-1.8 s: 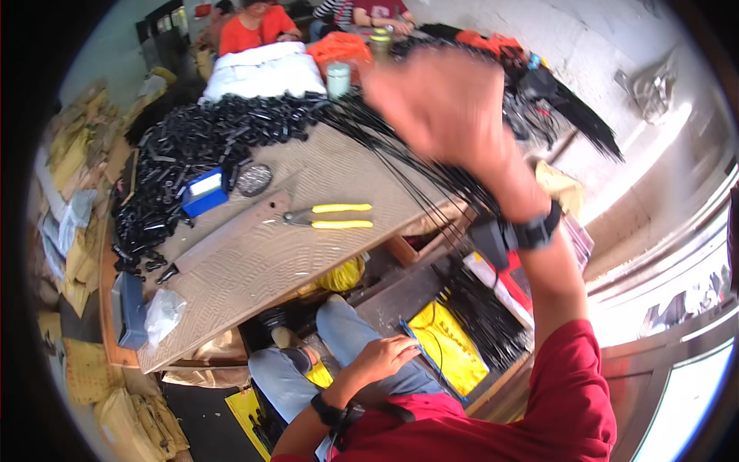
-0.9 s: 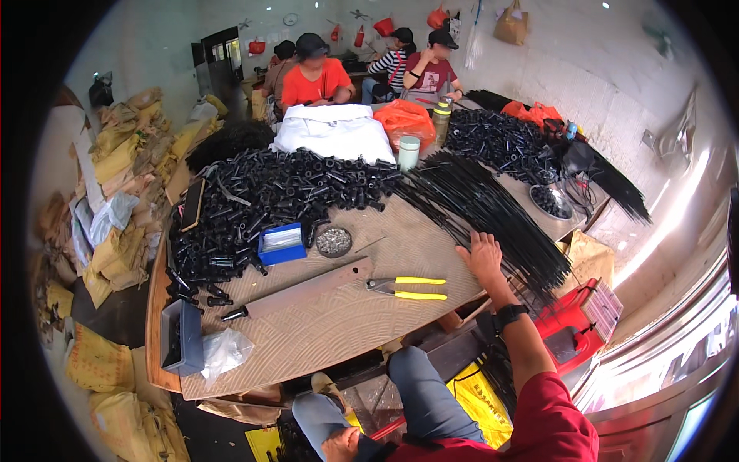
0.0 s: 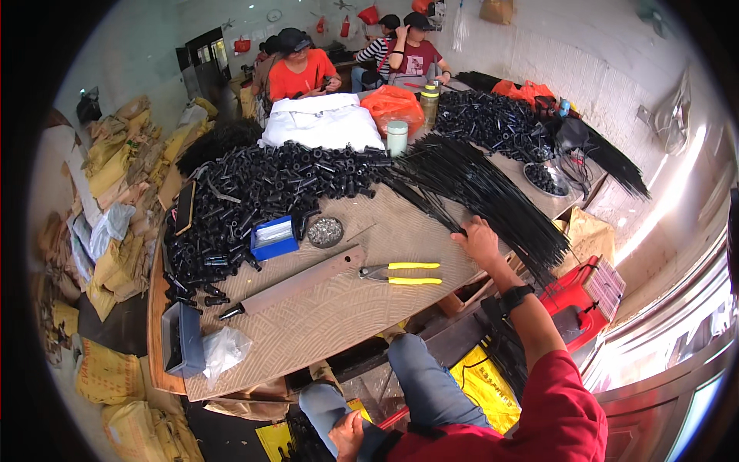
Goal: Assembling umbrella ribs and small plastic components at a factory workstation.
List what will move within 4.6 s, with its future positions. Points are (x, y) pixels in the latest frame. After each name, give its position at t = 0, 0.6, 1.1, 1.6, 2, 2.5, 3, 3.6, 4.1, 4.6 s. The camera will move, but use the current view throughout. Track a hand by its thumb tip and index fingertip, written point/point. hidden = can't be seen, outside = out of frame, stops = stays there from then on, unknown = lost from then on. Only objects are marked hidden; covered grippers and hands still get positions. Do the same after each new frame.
bundle of black umbrella ribs: (450, 222) (462, 209) (474, 186) (459, 117) (460, 67) (212, 191) (237, 370) (254, 316) (218, 326) (229, 347)
single black umbrella rib: hidden hidden hidden hidden hidden hidden hidden hidden (427, 281) (452, 368)
left hand: (357, 416)/(357, 414) (359, 416)/(358, 414) (361, 415)/(360, 413) (361, 416)/(360, 413) (357, 414)/(356, 410) (360, 357)/(366, 333) (301, 277)/(311, 262) (295, 281)/(313, 263) (201, 302)/(215, 284) (206, 323)/(239, 299)
right hand: (451, 238)/(465, 229) (470, 214)/(474, 207) (480, 184)/(483, 180) (458, 118)/(467, 113) (451, 94)/(454, 95) (384, 178)/(394, 172) (337, 346)/(342, 316) (352, 329)/(342, 321) (461, 302)/(452, 295) (455, 374)/(455, 374)

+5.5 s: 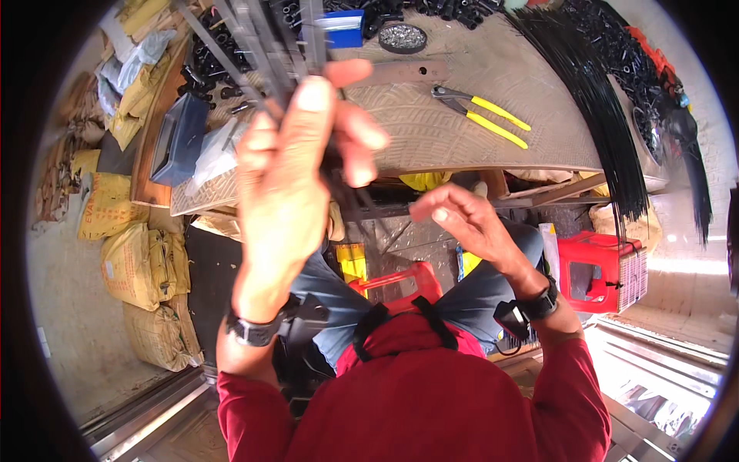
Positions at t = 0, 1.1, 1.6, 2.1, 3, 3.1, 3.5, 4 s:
bundle of black umbrella ribs: (303, 110) (310, 42) (350, 32) (331, 21) (333, 33) (327, 33) (318, 25) (308, 31)
left hand: (307, 81)/(355, 72) (304, 68)/(344, 72) (340, 38)/(378, 34) (335, 18)/(362, 2) (356, 64)/(373, 35) (351, 63)/(370, 38) (341, 66)/(361, 50) (347, 64)/(351, 44)
right hand: (434, 218)/(423, 208) (451, 101)/(437, 112) (388, 51)/(370, 81) (407, 197)/(436, 153) (403, 135)/(399, 132) (396, 138)/(395, 133) (386, 143)/(387, 135) (413, 121)/(398, 111)

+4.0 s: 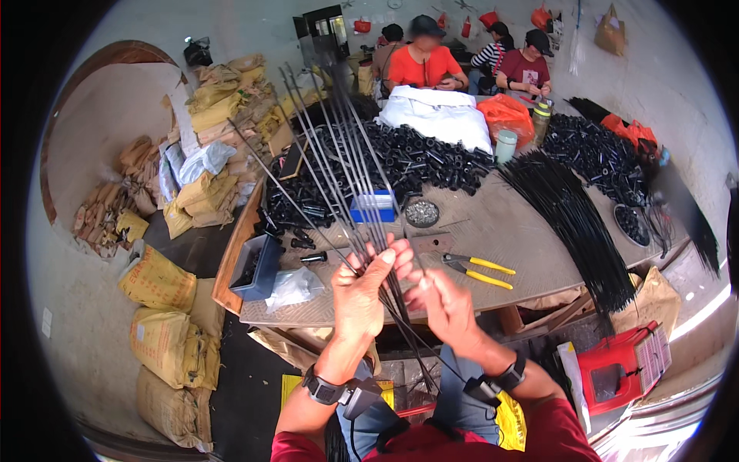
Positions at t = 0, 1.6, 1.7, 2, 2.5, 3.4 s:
bundle of black umbrella ribs: (367, 231) (391, 264) (399, 258) (352, 275) (366, 306) (382, 295)
single black umbrella rib: (420, 266) (532, 243) stops
left hand: (387, 253)/(388, 240) (387, 270)/(396, 257) (390, 276)/(397, 265) (378, 244)/(380, 219) (376, 353)/(383, 299) (374, 326)/(392, 291)
right hand: (421, 282)/(414, 276) (426, 320)/(414, 328) (427, 315)/(415, 322) (407, 348)/(397, 349) (380, 364)/(375, 363) (374, 205)/(377, 203)

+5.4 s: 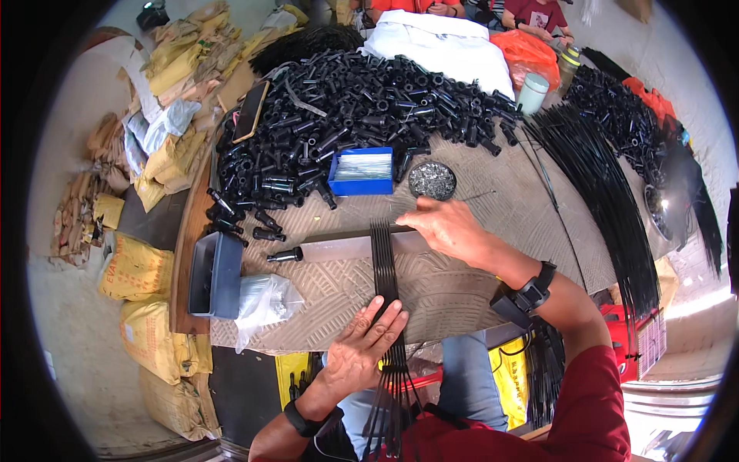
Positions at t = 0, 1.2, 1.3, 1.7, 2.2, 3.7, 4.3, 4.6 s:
left hand: (393, 356)/(402, 314) (380, 357)/(400, 310) (383, 354)/(401, 311) (396, 369)/(411, 318) (414, 367)/(406, 309) (405, 381)/(398, 325) stops
right hand: (418, 226)/(403, 220) (412, 221)/(407, 207) (423, 214)/(421, 210) (422, 214)/(422, 216) (372, 168)/(374, 163) (422, 228)/(405, 225) (397, 227)/(392, 220) (411, 218)/(403, 212)

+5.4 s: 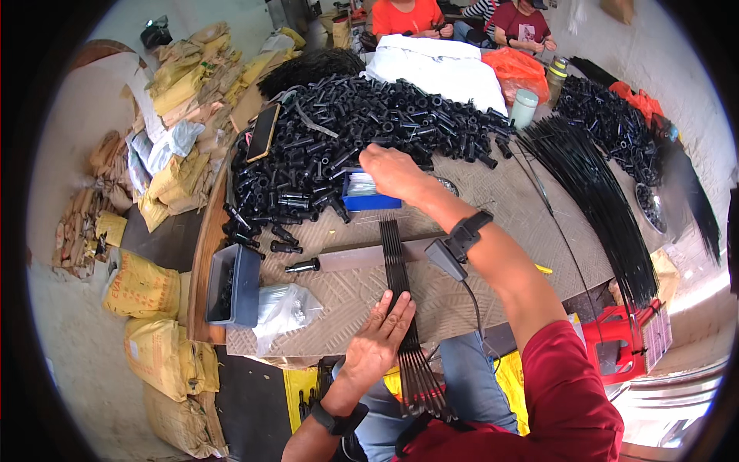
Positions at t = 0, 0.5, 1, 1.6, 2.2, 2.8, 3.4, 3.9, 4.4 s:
bundle of black umbrella ribs: (402, 312) (394, 298) (402, 322) stops
left hand: (416, 346)/(411, 304) (418, 363)/(417, 304) (377, 409)/(352, 352) (169, 433)/(141, 373) unknown
right hand: (377, 176)/(369, 167) (484, 330)/(476, 328) (495, 342)/(499, 339) (602, 336)/(594, 335) (656, 332)/(650, 321) (552, 432)/(551, 427) (583, 411)/(584, 408) (605, 410)/(609, 402) (641, 408)/(645, 394)

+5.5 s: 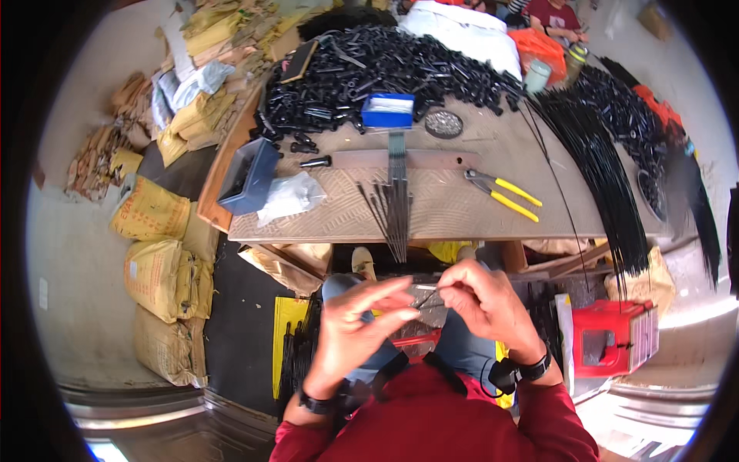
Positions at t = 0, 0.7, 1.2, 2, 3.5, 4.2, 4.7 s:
bundle of black umbrella ribs: (396, 202) (396, 202) (395, 196) (391, 177) (389, 191) (449, 303) (365, 235)
thin metal wire: (427, 288) (445, 123) hidden hidden hidden hidden hidden
left hand: (404, 309)/(403, 281) (368, 273)/(355, 228) (397, 246)/(410, 205) (405, 242)/(412, 175) (418, 250)/(417, 203) (423, 270)/(431, 241) (372, 262)/(360, 241)
right hand: (444, 291)/(450, 281) (462, 127)/(465, 126) (441, 114)/(444, 113) (448, 228)/(432, 214) (419, 226)/(393, 193) (513, 419)/(500, 414) (462, 355)/(454, 340)

